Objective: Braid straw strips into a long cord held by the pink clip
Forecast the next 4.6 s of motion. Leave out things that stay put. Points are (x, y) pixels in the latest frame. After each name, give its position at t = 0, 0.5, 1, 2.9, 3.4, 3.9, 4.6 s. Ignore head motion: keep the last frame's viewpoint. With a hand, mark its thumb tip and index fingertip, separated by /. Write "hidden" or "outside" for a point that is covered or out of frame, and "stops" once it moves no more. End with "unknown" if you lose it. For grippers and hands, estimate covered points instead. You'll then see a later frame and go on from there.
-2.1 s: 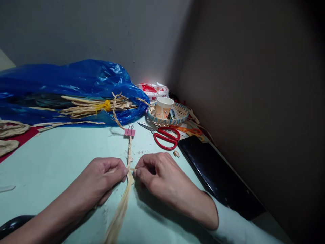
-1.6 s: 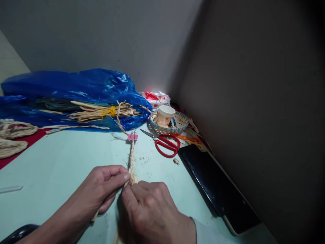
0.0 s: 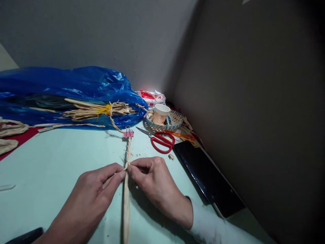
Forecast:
left hand: (128, 173)/(123, 186) (122, 198)/(133, 196) (130, 165)/(126, 168) unknown
right hand: (131, 168)/(140, 182) (128, 170)/(129, 186) (130, 170)/(124, 185) unknown

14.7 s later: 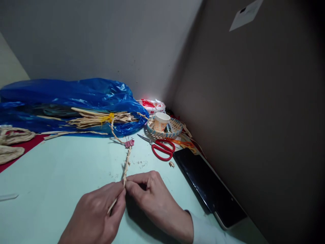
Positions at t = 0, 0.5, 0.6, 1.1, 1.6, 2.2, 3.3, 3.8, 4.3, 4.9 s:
right hand: (129, 185)/(137, 201) (126, 182)/(127, 201) (126, 183)/(128, 202) (131, 186)/(128, 204) (131, 184)/(132, 202) (126, 210)/(124, 208) (129, 187)/(130, 205) (126, 185)/(131, 207) (127, 185)/(127, 203) (128, 185)/(128, 199)

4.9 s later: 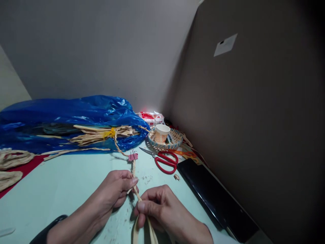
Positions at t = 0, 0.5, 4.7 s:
left hand: (144, 179)/(133, 184) (141, 174)/(133, 187) (145, 185)/(139, 191)
right hand: (135, 206)/(136, 222) (137, 202)/(139, 219) (140, 205)/(144, 215)

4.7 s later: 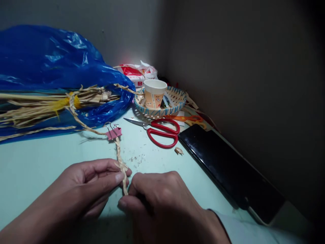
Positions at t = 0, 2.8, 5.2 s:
braided straw cord: (122, 169) (121, 162) (119, 172)
left hand: (132, 176)/(125, 181) (127, 176)/(118, 181) unknown
right hand: (127, 201)/(135, 212) (123, 197)/(130, 195) (127, 202)/(128, 200)

